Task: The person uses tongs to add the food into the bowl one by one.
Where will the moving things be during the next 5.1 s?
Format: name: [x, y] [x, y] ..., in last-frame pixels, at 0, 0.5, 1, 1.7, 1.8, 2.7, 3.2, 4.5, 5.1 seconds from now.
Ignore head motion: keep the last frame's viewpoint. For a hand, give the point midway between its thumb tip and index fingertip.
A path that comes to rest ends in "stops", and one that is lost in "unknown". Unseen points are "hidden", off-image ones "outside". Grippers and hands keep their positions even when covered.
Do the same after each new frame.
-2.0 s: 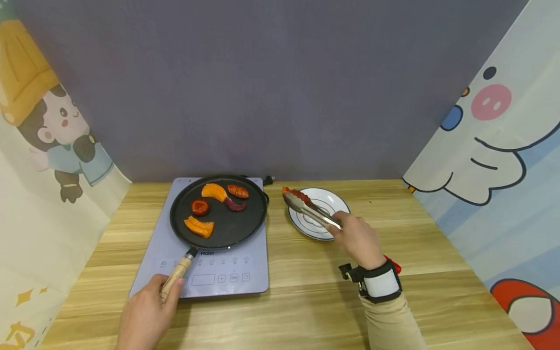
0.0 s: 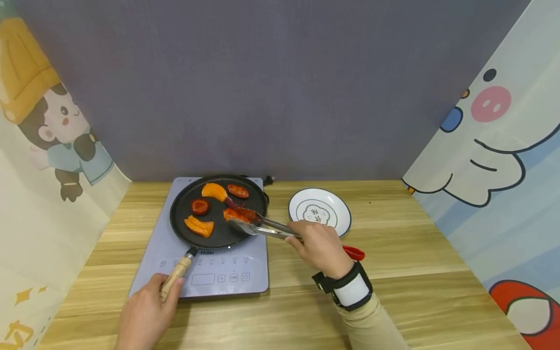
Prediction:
metal tongs: [272, 228] [267, 229] [266, 230] [267, 232] [267, 232] [267, 230] [268, 231] [275, 216] [288, 211]
right hand: [288, 238] [283, 239] [283, 241] [282, 243] [282, 243] [282, 243] [282, 243] [292, 229] [305, 224]

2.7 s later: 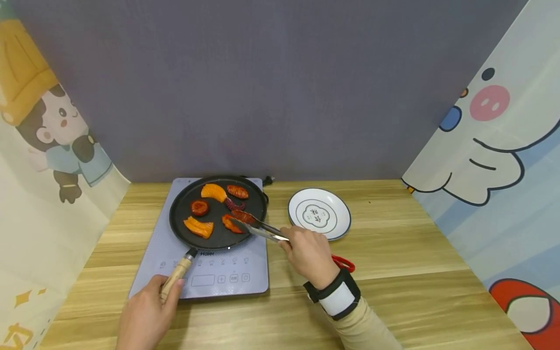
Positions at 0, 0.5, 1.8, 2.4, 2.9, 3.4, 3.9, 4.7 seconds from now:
metal tongs: [267, 230] [268, 232] [275, 216] [287, 211] [297, 213] [309, 213] [324, 213] [331, 216]
right hand: [282, 244] [282, 244] [292, 229] [305, 224] [317, 228] [328, 227] [342, 230] [350, 233]

